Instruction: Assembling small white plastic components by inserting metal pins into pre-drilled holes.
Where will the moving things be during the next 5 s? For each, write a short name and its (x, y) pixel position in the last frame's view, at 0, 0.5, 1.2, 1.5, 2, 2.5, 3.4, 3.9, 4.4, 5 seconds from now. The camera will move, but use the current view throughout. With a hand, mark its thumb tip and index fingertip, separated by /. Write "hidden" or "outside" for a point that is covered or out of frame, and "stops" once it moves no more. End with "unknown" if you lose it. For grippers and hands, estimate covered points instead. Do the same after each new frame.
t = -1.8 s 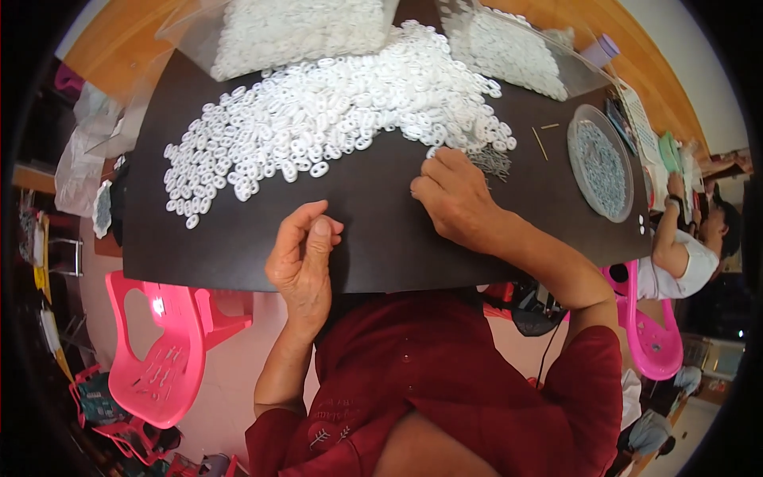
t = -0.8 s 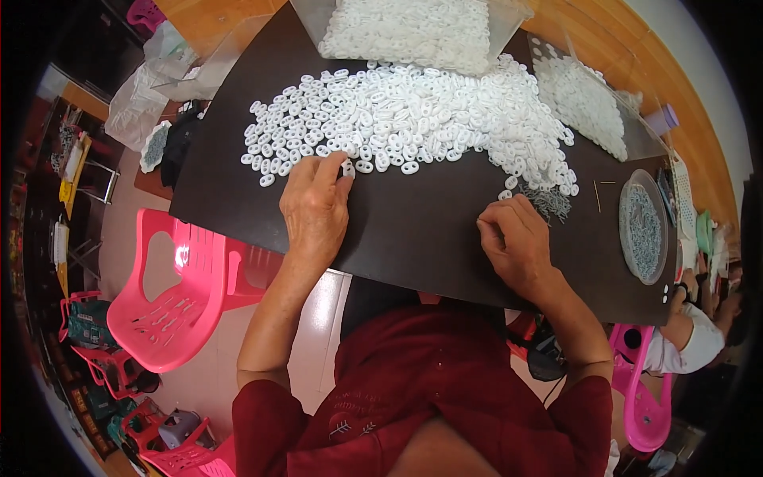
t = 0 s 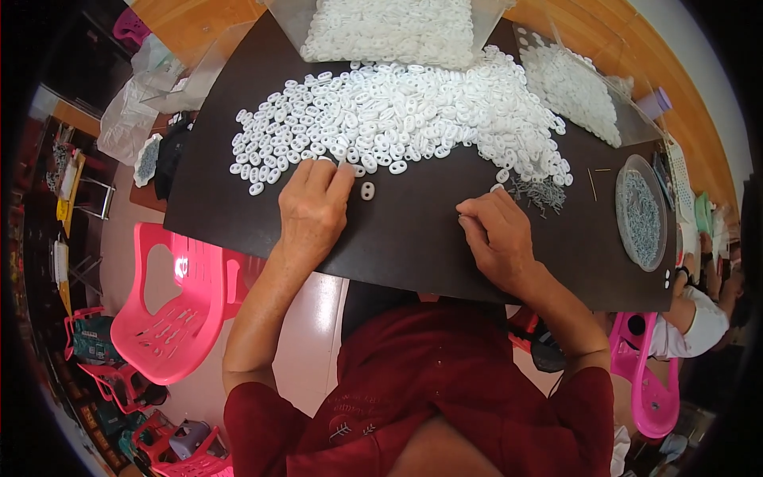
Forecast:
small metal pin: hidden hidden (454, 214) (441, 216) (441, 214) (432, 222) (426, 220) (427, 221) (417, 219) (364, 207)
white oval plastic piece: hidden hidden (427, 202) (438, 211) (428, 209) (423, 214) (421, 216) (422, 217) (407, 218) (353, 208)
left hand: (336, 183)/(348, 169) (402, 217)/(416, 197) (426, 209)/(422, 204) (436, 213)/(437, 206) (431, 215)/(431, 199) (426, 214)/(428, 208) (424, 218)/(424, 217) (424, 219)/(426, 216) (406, 219)/(410, 214) (351, 208)/(354, 200)
right hand: (468, 215)/(466, 206) (469, 213)/(467, 206) (461, 220)/(460, 207) (449, 219)/(450, 207) (451, 221)/(449, 206) (442, 224)/(442, 203) (435, 221)/(435, 204) (437, 220)/(437, 213) (434, 212)/(431, 205) (389, 195)/(384, 189)

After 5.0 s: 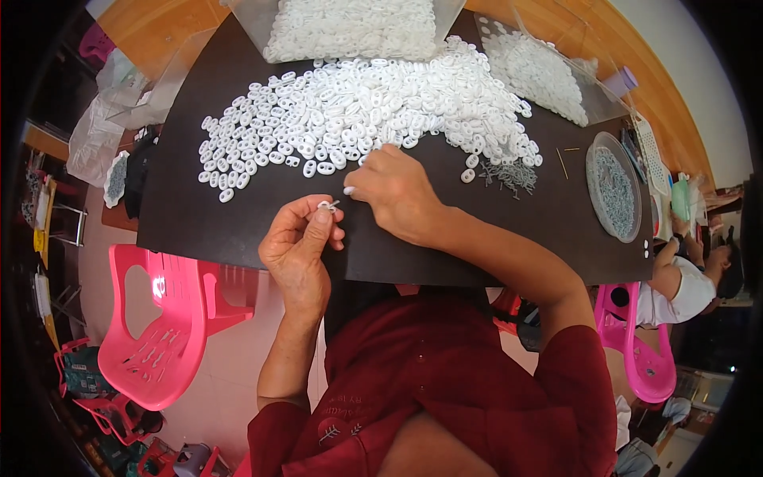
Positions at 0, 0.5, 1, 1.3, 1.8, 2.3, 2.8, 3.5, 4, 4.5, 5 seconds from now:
small metal pin: (335, 204) (382, 197) hidden hidden hidden hidden hidden hidden hidden hidden hidden
white oval plastic piece: (324, 206) (374, 201) (377, 201) (378, 201) (383, 198) (390, 201) (390, 202) (391, 203) (392, 205) stops
white oval plastic piece: (349, 191) (391, 187) (391, 188) (387, 190) (388, 190) (393, 193) (394, 194) (393, 192) (392, 195) (390, 199) (392, 204)
left hand: (322, 206)/(325, 198) (373, 203)/(373, 190) unknown
right hand: (359, 191)/(353, 185) (399, 187)/(386, 179) (399, 190)/(390, 181) (395, 194)/(391, 183) (398, 203)/(394, 185) (397, 207)/(397, 181) (399, 206)/(398, 184) (397, 208)/(399, 182) (397, 210)/(399, 180) (394, 218)/(397, 191) (397, 211)/(399, 191)

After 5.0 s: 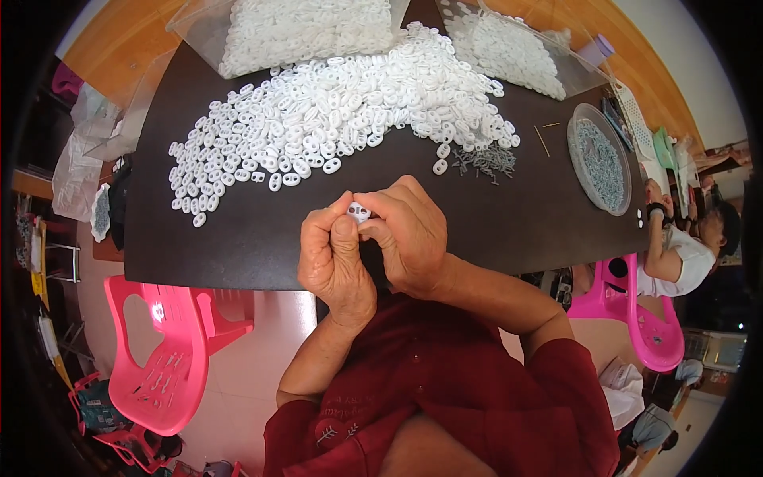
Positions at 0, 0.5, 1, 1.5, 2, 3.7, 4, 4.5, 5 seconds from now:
white oval plastic piece: (359, 216) (356, 218) (355, 219) (384, 190) hidden hidden hidden hidden hidden
white oval plastic piece: (359, 210) (355, 212) (355, 214) (385, 187) hidden hidden hidden hidden hidden
white oval plastic piece: hidden hidden hidden hidden hidden (330, 221) (355, 220) (370, 202) (379, 202)
small metal pin: hidden hidden hidden hidden hidden (434, 168) (426, 174) (408, 189) (387, 207)
left hand: (341, 219)/(345, 199) (338, 218)/(343, 202) (339, 215)/(346, 203) (353, 216)/(339, 182) (260, 210)/(256, 194) (322, 223)/(322, 214) (355, 222)/(349, 220) (373, 204)/(368, 200) (381, 201)/(383, 199)
right hand: (367, 216)/(365, 196) (360, 218)/(360, 198) (362, 219)/(363, 201) (403, 185)/(401, 169) (566, 27)/(565, 20) (458, 170)/(446, 163) (441, 171)/(434, 167) (434, 174)/(435, 170) (398, 203)/(394, 185)

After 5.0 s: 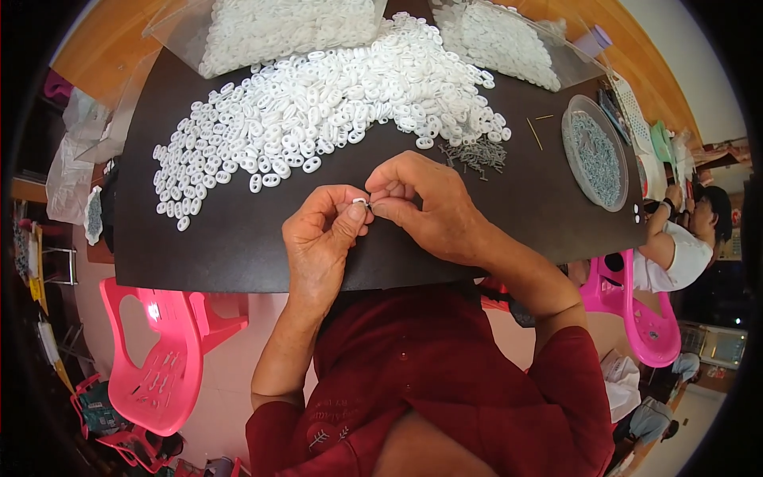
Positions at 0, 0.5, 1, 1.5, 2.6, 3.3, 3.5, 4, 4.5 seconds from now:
white oval plastic piece: (359, 202) (361, 207) (345, 197) (346, 198) (343, 200) stops
small metal pin: (368, 206) (368, 205) (355, 198) stops
white oval plastic piece: (403, 170) (403, 170) (403, 170) (403, 170) (403, 170) (403, 170) (402, 170) (397, 176) (359, 196)
left hand: (361, 201)/(364, 198) (362, 208)/(363, 205) (346, 198)/(351, 194) (349, 200)/(353, 197) (342, 202)/(346, 194) (337, 202)/(339, 193) unknown
right hand: (379, 203)/(375, 184) (373, 208)/(373, 191) (366, 197)/(363, 189) (364, 199)/(365, 195) (360, 196)/(362, 197) (419, 172)/(426, 162) (401, 177)/(411, 168) (401, 172)/(403, 170) (371, 192)/(359, 178)

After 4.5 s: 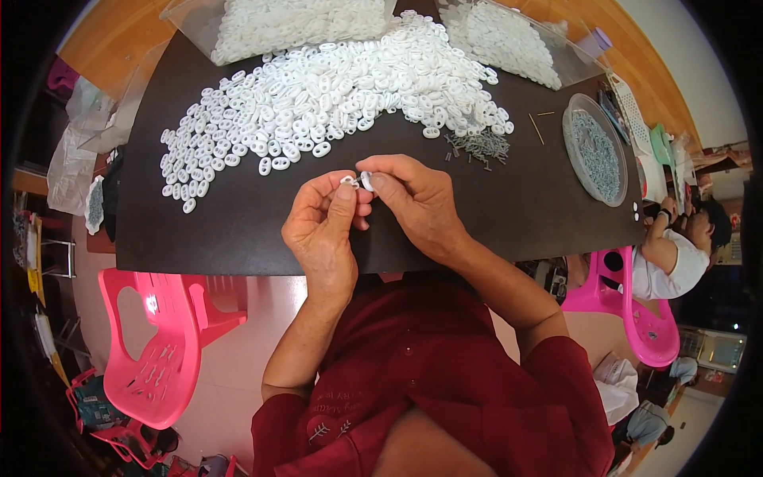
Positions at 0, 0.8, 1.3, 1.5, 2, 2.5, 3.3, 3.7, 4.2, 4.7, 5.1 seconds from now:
white oval plastic piece: (348, 181) (347, 184) (342, 184) (344, 186) (350, 193) (348, 192) (354, 191) (359, 190) (362, 193) (357, 196) (353, 198)
white oval plastic piece: (367, 180) (372, 182) (375, 184) (375, 177) (367, 175) (360, 180) (360, 183) (358, 181) (360, 184) (357, 187) (353, 189)
right hand: (379, 177)/(368, 164) (380, 188)/(376, 173) (381, 193)/(376, 179) (381, 186)/(373, 173) (377, 182)/(366, 164) (372, 186)/(360, 170) (374, 190)/(365, 172) (371, 200)/(359, 169) (368, 201)/(365, 174) (362, 205)/(362, 177) (359, 204)/(358, 177)

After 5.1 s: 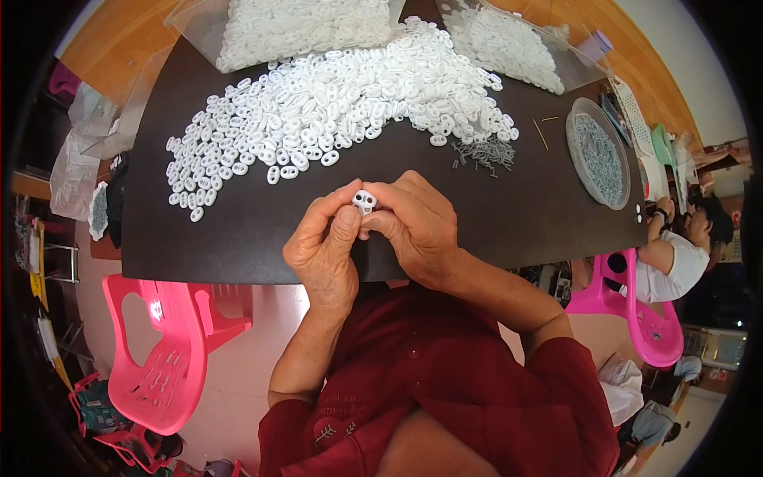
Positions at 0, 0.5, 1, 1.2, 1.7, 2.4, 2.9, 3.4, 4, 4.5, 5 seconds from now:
white oval plastic piece: (364, 207) (358, 218) (361, 225) (362, 224) (401, 160) hidden hidden hidden hidden hidden hidden
white oval plastic piece: (364, 199) (358, 210) (361, 218) (362, 217) (402, 157) hidden hidden hidden hidden hidden hidden
left hand: (355, 207)/(354, 185) (342, 216)/(343, 198) (342, 229)/(347, 213) (342, 227)/(347, 213) (321, 221)/(309, 189) (274, 192)/(261, 171) (305, 173)/(285, 157) (324, 201)/(329, 166) (335, 221)/(339, 188) (288, 204)/(284, 178) (261, 204)/(263, 178)
right hand: (368, 213)/(368, 187) (362, 222)/(360, 195) (360, 228)/(367, 206) (362, 225)/(368, 206) (420, 160)/(415, 147) (547, 39)/(546, 27) (487, 79)/(482, 68) (458, 110)/(449, 98) (437, 136)/(422, 123) (441, 150)/(426, 136) (374, 159)/(360, 150)

